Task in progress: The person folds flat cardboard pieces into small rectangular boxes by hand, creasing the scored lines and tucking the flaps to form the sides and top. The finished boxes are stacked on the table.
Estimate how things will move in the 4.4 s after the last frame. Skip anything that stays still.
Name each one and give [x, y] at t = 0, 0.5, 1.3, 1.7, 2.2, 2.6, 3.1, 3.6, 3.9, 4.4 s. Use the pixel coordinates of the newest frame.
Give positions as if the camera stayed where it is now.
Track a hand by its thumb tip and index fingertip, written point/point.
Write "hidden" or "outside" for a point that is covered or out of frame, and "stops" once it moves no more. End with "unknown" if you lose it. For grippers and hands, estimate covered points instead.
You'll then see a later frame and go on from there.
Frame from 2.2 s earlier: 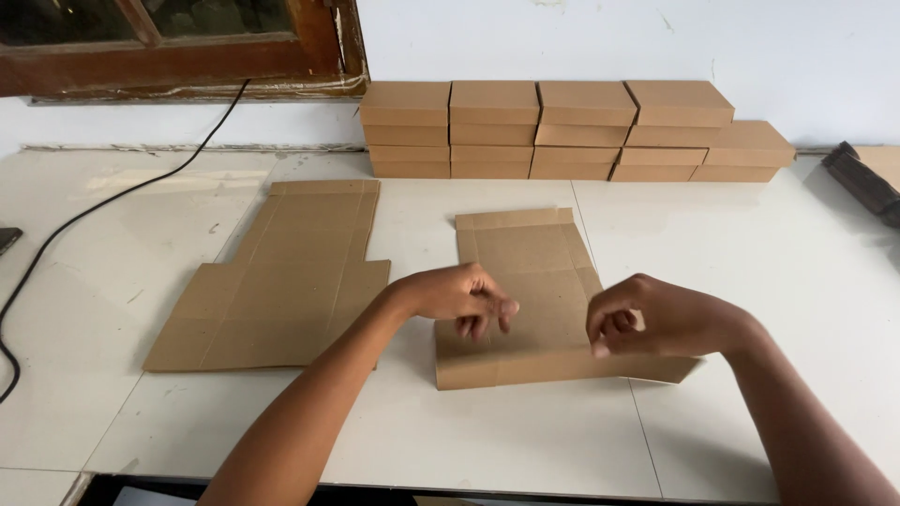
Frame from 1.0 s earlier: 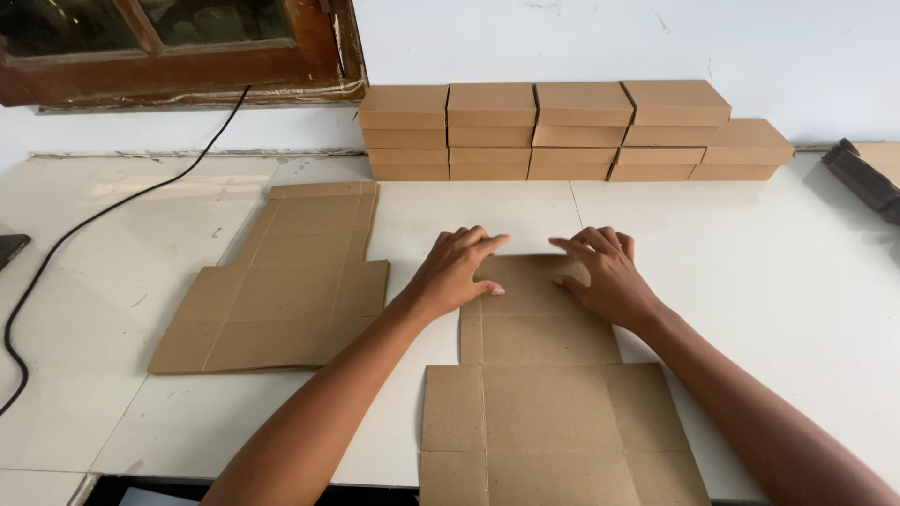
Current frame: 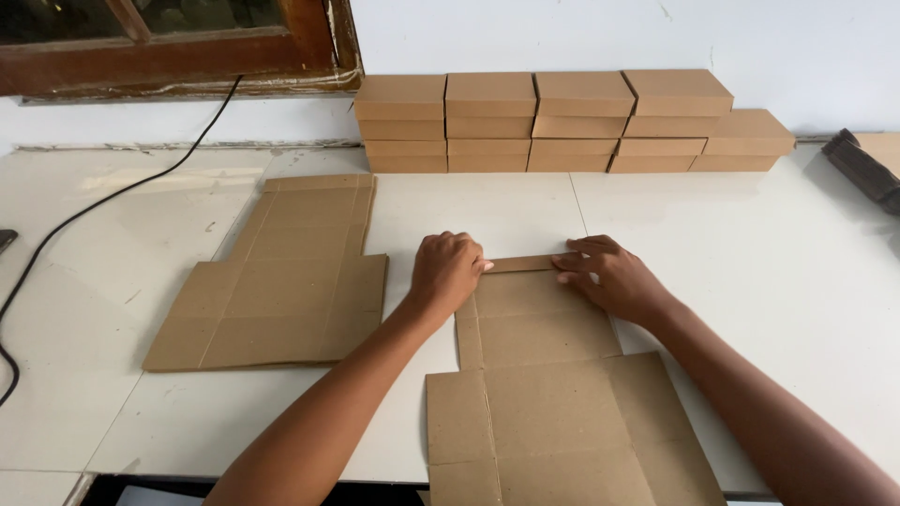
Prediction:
brown cardboard box blank: [551, 379] [571, 386] [543, 331] [539, 330] [544, 343] [546, 342] [547, 340] [559, 343] [561, 338] [566, 345]
left hand: [484, 267]/[473, 275] [496, 284]/[488, 272] [478, 290]/[503, 278] [520, 293]/[523, 271] [530, 298]/[531, 259] [518, 305]/[517, 261] [505, 302]/[498, 257] [519, 321]/[515, 260] [515, 316]/[511, 259] [495, 268]/[508, 239]
right hand: [557, 278]/[559, 266] [554, 275]/[553, 261] [569, 280]/[566, 286] [566, 298]/[560, 301] [528, 300]/[529, 257] [545, 297]/[542, 256] [565, 307]/[564, 258] [527, 301]/[552, 249] [558, 302]/[574, 242] [584, 270]/[573, 232]

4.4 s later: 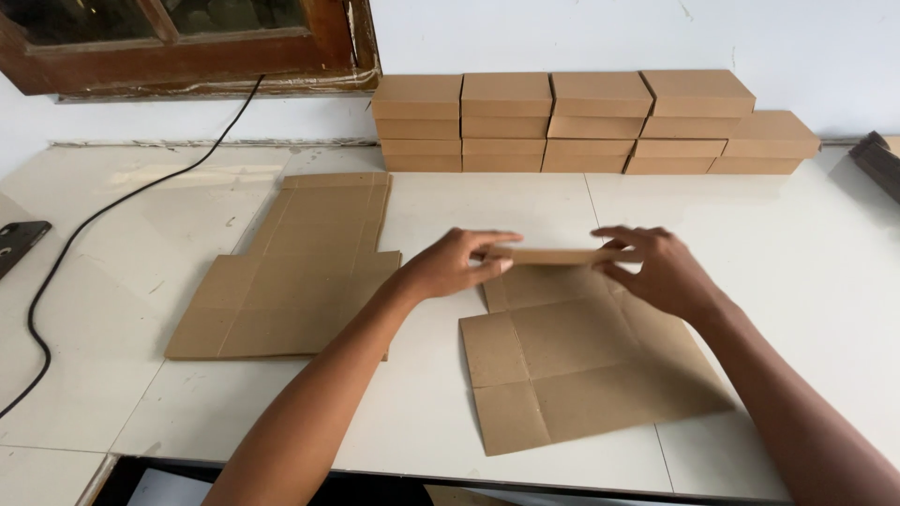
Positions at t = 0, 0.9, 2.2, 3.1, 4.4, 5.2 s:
brown cardboard box blank: [579, 344] [564, 356] [582, 323] [579, 333] [560, 314] [560, 317]
left hand: [509, 265]/[522, 237] [489, 215]/[479, 238] [482, 350]/[470, 290] [560, 425]/[584, 368] [546, 377]/[564, 324] [543, 378]/[565, 316]
right hand: [598, 270]/[588, 232] [617, 223]/[625, 183] [585, 251]/[591, 234] [559, 275]/[551, 244] [514, 432]/[488, 301] [505, 383]/[489, 310]

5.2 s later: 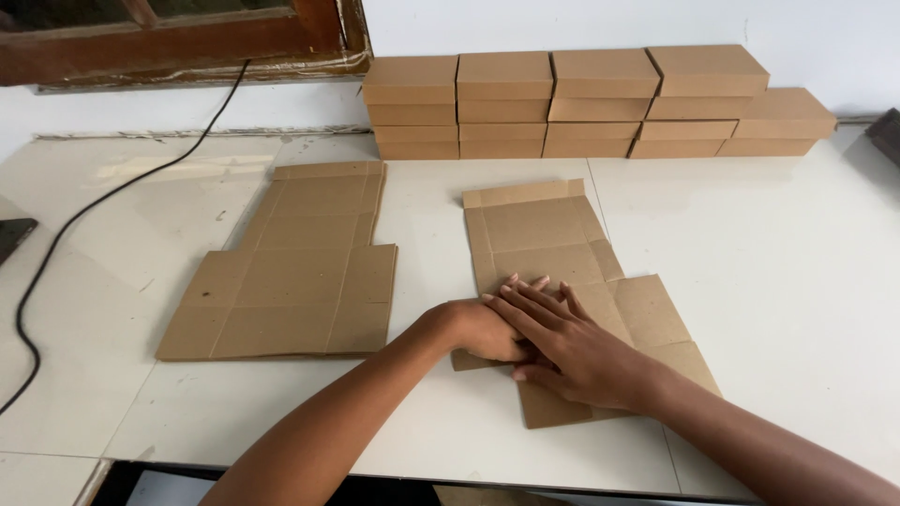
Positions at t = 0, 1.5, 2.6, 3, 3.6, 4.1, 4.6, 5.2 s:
brown cardboard box blank: [565, 304] [564, 308] [577, 313] [581, 312] [585, 320] stops
left hand: [549, 366]/[571, 302] [485, 287]/[449, 289] [522, 301]/[540, 273] [523, 300]/[529, 260] [526, 316]/[530, 262] [529, 319]/[533, 263] [494, 328]/[518, 264] [492, 285]/[491, 250]
right hand: [509, 372]/[492, 298] [541, 414]/[526, 295] [540, 413]/[498, 339] [523, 354]/[512, 348] [528, 342]/[549, 328] [528, 333]/[552, 328] [540, 304]/[543, 303] [532, 318]/[549, 309]

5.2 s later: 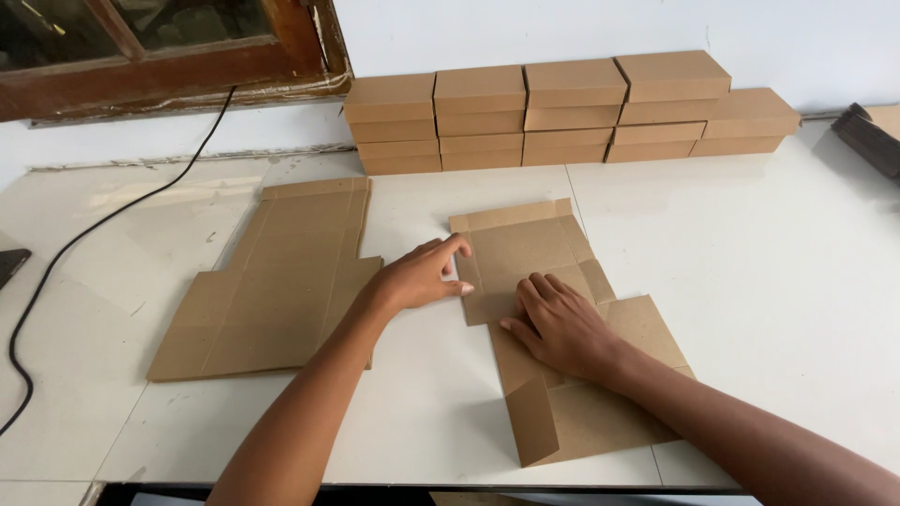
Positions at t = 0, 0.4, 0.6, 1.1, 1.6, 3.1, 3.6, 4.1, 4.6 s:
left hand: [468, 293]/[466, 260] [468, 265]/[452, 258] [482, 278]/[470, 252] [497, 294]/[499, 288] [499, 284]/[504, 232] [465, 257]/[430, 196] [477, 256]/[489, 243] [504, 273]/[485, 226] [485, 243]/[478, 203]
right hand: [508, 323]/[525, 314] [524, 302]/[530, 306] [521, 302]/[529, 305] [509, 320]/[498, 318] [500, 316]/[491, 298] [496, 340]/[487, 322] [499, 339]/[487, 323] stops

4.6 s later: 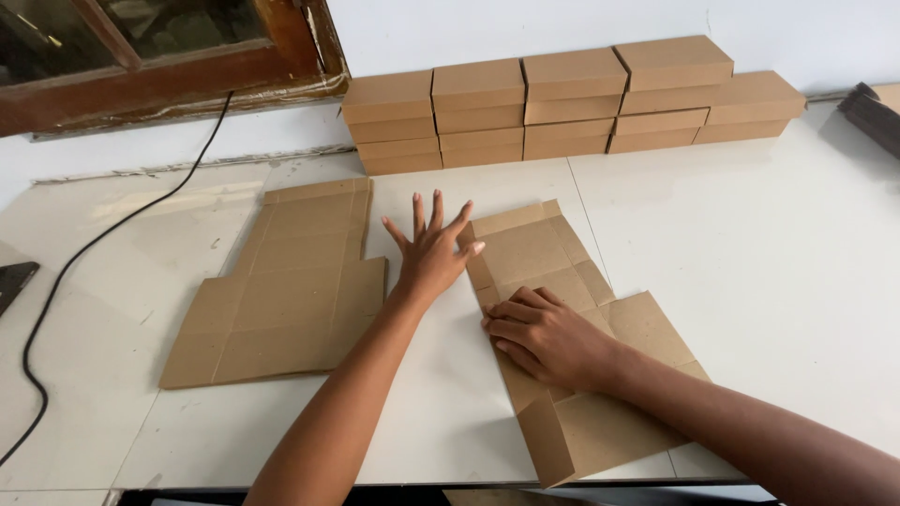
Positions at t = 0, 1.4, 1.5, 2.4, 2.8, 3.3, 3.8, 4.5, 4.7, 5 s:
left hand: [479, 244]/[471, 204] [483, 248]/[473, 221] [481, 250]/[471, 223] [517, 246]/[514, 234] [514, 250]/[514, 228] [513, 252]/[517, 231] [508, 244]/[520, 223] [513, 248]/[519, 218] [525, 258]/[536, 241] [519, 249]/[526, 232]
right hand: [497, 343]/[488, 333] [549, 231]/[554, 205] [544, 228]/[553, 206] [546, 218]/[553, 202] [544, 217]/[546, 190] [536, 226]/[523, 213] [542, 250]/[537, 245] [535, 251]/[525, 229] [546, 248]/[534, 220] [543, 261]/[532, 228]

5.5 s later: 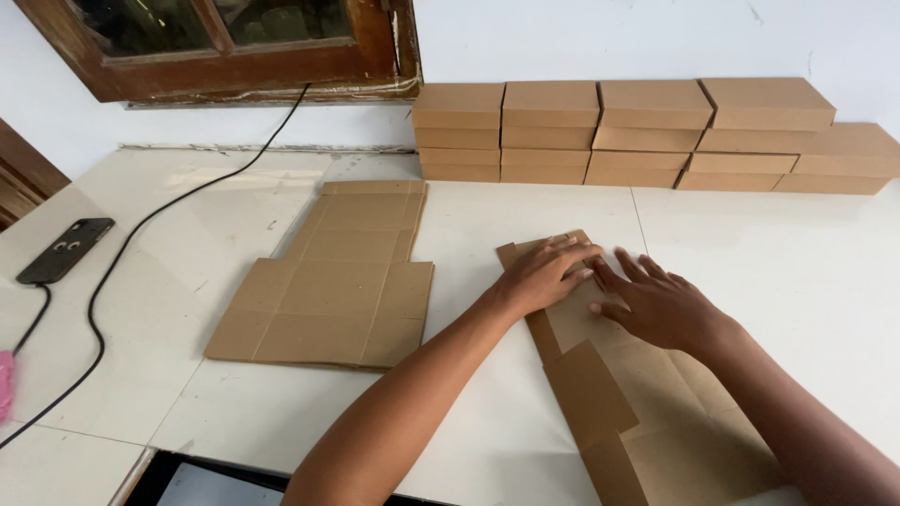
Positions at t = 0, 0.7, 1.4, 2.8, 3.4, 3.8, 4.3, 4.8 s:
brown cardboard box blank: [630, 358] [623, 360] [616, 363] [594, 363] [581, 365] [574, 355] [570, 351] [567, 357]
left hand: [589, 270]/[602, 249] [591, 269]/[596, 264] [607, 302]/[597, 269] [592, 277]/[574, 271] [613, 272]/[605, 255] [576, 268]/[556, 297] [587, 301]/[587, 287] [582, 331]/[587, 294]
right hand: [597, 306]/[594, 264] [621, 321]/[624, 290] [613, 302]/[628, 290] [639, 311]/[643, 340] [616, 361]/[607, 334] [604, 347]/[589, 312] [615, 329]/[635, 319] [654, 410]/[673, 390]

